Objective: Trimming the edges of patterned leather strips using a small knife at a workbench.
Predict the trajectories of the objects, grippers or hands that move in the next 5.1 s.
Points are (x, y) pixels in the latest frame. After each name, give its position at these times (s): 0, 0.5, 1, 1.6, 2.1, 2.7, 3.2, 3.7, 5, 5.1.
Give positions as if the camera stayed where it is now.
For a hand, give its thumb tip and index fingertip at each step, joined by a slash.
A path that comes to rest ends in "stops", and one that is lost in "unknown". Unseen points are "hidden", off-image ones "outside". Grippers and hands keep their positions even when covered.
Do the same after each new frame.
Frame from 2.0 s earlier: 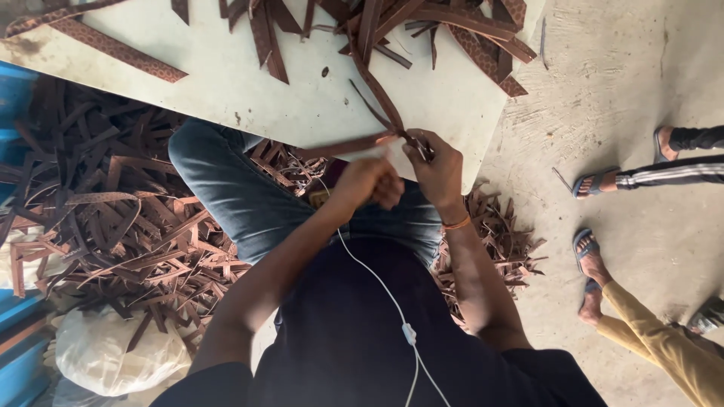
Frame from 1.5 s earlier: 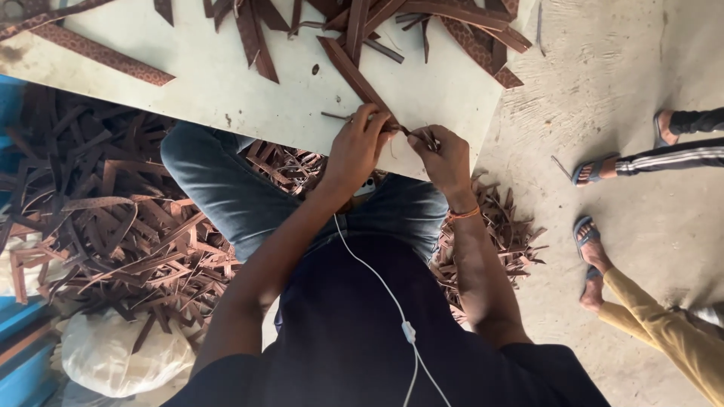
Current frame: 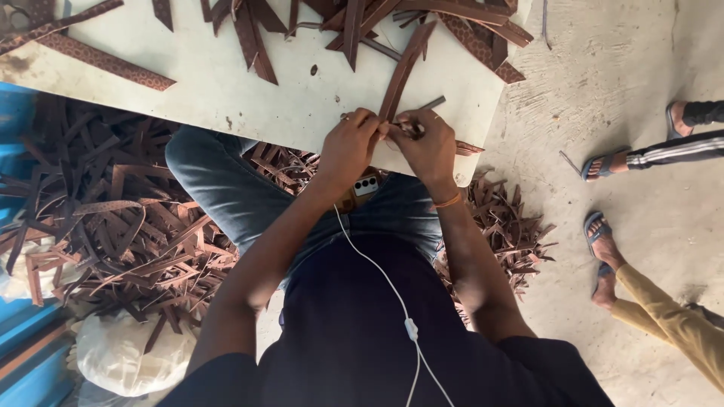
small metal trimming knife: (413, 129) (418, 131) (407, 151) (404, 142) (392, 134) stops
left hand: (381, 134)/(381, 126) (368, 141)/(373, 127) (379, 130)/(378, 124) (379, 135)/(376, 131) (378, 134)/(372, 131) (378, 134)/(372, 131) (377, 149)/(374, 134) (378, 135)/(371, 127) stops
right hand: (388, 128)/(404, 118) (394, 124)/(406, 101) (389, 139)/(398, 125) (399, 148)/(412, 137) (391, 138)/(406, 140) (395, 136)/(406, 136) (389, 135)/(406, 136) (390, 133)/(403, 133) (391, 140)/(407, 139) (390, 140)/(407, 139)

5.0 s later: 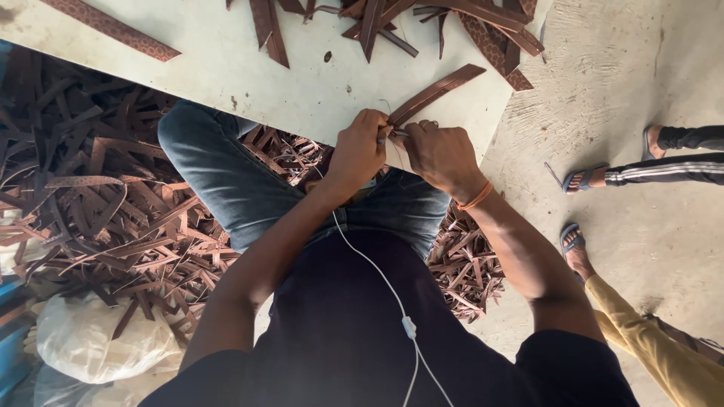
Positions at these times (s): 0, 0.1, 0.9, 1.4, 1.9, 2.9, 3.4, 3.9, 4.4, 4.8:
small metal trimming knife: (398, 132) (398, 133) (399, 129) (397, 129) (391, 128) (399, 134) (409, 134) (469, 30) (480, 42) (479, 49)
brown patterned V-shaped leather strap: (496, 55) (496, 55) (496, 55) (496, 55) (496, 55) (496, 55) (496, 55) (496, 55) (508, 26) (511, 24)
left hand: (385, 134)/(382, 123) (383, 135)/(381, 124) (379, 125)/(378, 118) (373, 119)/(377, 118) (372, 119)/(374, 120) (374, 126)/(374, 126) (305, 165)/(304, 172) (294, 160)/(300, 157) (248, 282)/(246, 297) (229, 272)/(226, 281)
right hand: (400, 138)/(415, 138) (398, 138)/(416, 139) (393, 133)/(405, 129) (394, 133)/(407, 133) (387, 131)/(404, 134) (388, 140)/(403, 128) (396, 138)/(397, 116) (462, 17)/(468, 5) (470, 45)/(486, 27) (471, 44)/(485, 22)

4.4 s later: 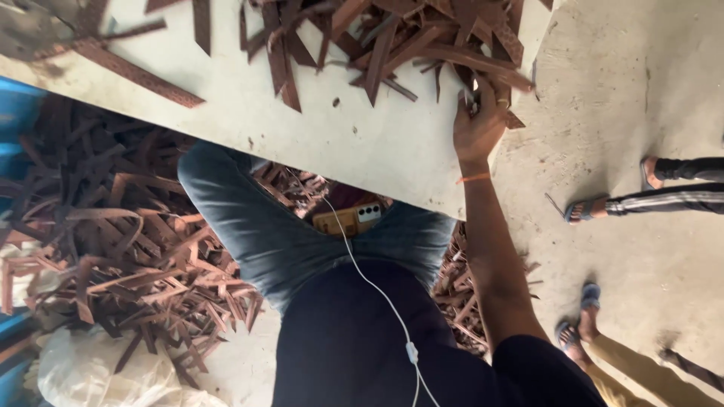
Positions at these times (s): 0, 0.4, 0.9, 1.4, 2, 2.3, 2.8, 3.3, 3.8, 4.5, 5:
small metal trimming knife: (474, 93) (473, 98) (473, 98) (512, 149) (452, 128) (456, 157) (447, 173) (434, 175) (415, 197) (412, 177) (410, 175)
brown patterned V-shaped leather strap: (493, 90) (497, 90) (517, 92) (525, 129) (423, 171) (439, 154) (428, 155) (416, 171) (422, 181) (429, 161) (427, 161)
left hand: (249, 313)/(246, 328) (231, 302)/(227, 311) (215, 283)/(210, 281) (229, 267)/(222, 252) (325, 190)/(321, 190) (396, 155)/(419, 138) (401, 174)/(401, 157) (394, 172)/(395, 157) (392, 184)/(395, 161) (392, 166)/(392, 160) (391, 172)/(394, 160)
right hand: (465, 95)/(479, 80) (466, 94)/(479, 76) (474, 108)/(479, 83) (500, 138)/(495, 131) (432, 132)/(432, 126) (444, 150)/(446, 141) (423, 170)/(434, 157) (414, 172)/(419, 165) (406, 195)/(402, 175) (405, 178)/(421, 187) (404, 177)/(419, 187)

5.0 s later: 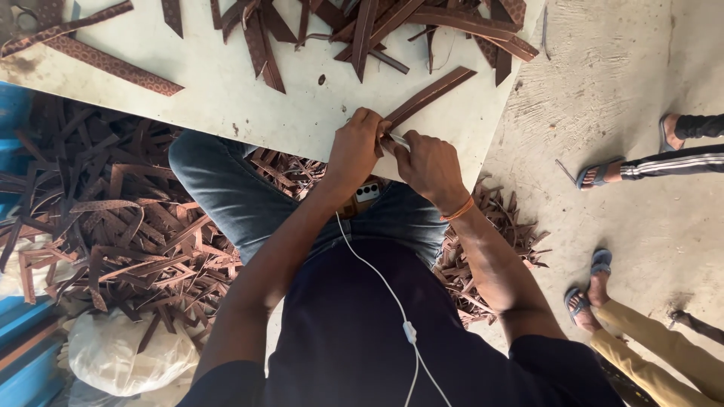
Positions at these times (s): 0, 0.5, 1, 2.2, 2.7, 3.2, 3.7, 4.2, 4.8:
small metal trimming knife: (399, 140) (397, 137) (394, 135) (394, 129) (387, 131) (384, 127) (388, 126) (383, 125) (380, 129)
brown patterned V-shaped leather strap: (396, 118) (395, 115) (392, 114) (385, 110) (385, 115) (385, 113) (382, 110) stops
left hand: (380, 139)/(382, 126) (380, 138)/(381, 124) (378, 138)/(381, 123) (369, 117)/(368, 117) (364, 111)/(369, 119) (362, 109)/(369, 117) (365, 123)/(361, 119) (365, 127)/(359, 121) (358, 113)/(353, 117)
right hand: (393, 144)/(410, 153) (396, 142)/(412, 148) (394, 141)/(410, 146) (389, 137)/(409, 140) (381, 135)/(402, 140) (379, 134)/(398, 135) (382, 131)/(403, 135) (381, 132)/(400, 134) (376, 136)/(393, 133)

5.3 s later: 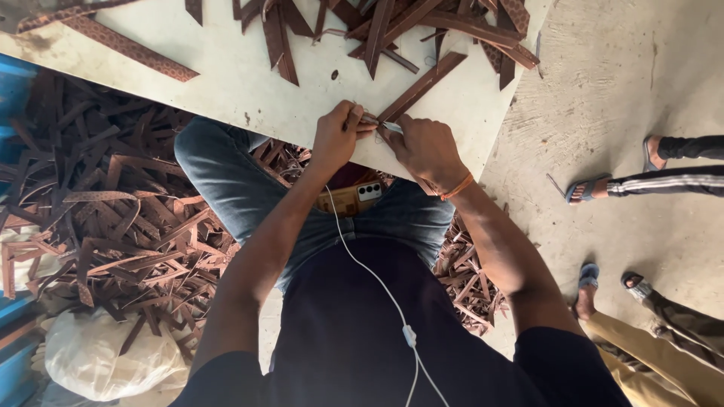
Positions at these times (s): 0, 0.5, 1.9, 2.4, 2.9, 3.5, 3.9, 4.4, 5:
small metal trimming knife: (393, 127) (390, 127) (386, 129) (377, 124) (378, 121) (416, 153) (422, 92) (430, 5) (432, 152)
brown patterned V-shaped leather strap: (390, 114) (392, 114) (387, 115) (388, 111) (389, 109) (406, 134) (268, 184) hidden hidden
brown V-shaped leather strap: (376, 37) (376, 37) (376, 37) (376, 37) (376, 37) (376, 37) (376, 37) (380, 26) (399, 100)
left hand: (361, 110)/(366, 117) (363, 112)/(366, 118) (359, 118)/(352, 124) (358, 117)/(352, 123) (360, 117)/(354, 122) (327, 134)/(330, 138) (323, 163)/(321, 169) (317, 171)/(322, 166) (344, 145)/(348, 151)
right hand: (385, 133)/(406, 139) (381, 135)/(401, 136) (381, 134)/(396, 134) (381, 133)/(397, 138) (379, 132)/(396, 135) (395, 153)/(399, 149) (269, 223)/(256, 187) (413, 1)/outside (414, 151)/(410, 126)

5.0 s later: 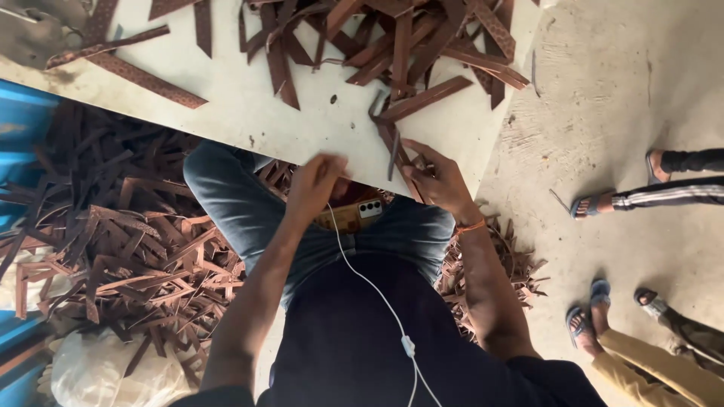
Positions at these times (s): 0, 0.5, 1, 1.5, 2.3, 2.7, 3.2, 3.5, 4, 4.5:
small metal trimming knife: (425, 167) (431, 168) (418, 167) (422, 161) (424, 169) (403, 161) (395, 157) (401, 159) (395, 152) (397, 158)
brown V-shaped leather strap: (390, 119) (389, 141) stops
left hand: (342, 162)/(345, 168) (377, 156)/(377, 137) (390, 161)/(385, 148) (389, 165)/(388, 158) (387, 151)/(386, 153) (387, 152)/(387, 153) (383, 149)/(380, 153) (382, 146)/(383, 148) (382, 167)/(390, 156) (376, 151)/(379, 149)
right hand: (408, 167)/(404, 143) (412, 168)/(409, 155) (403, 166)/(411, 158) (402, 158)/(403, 164) (403, 169)/(419, 156) (397, 164)/(413, 168) stops

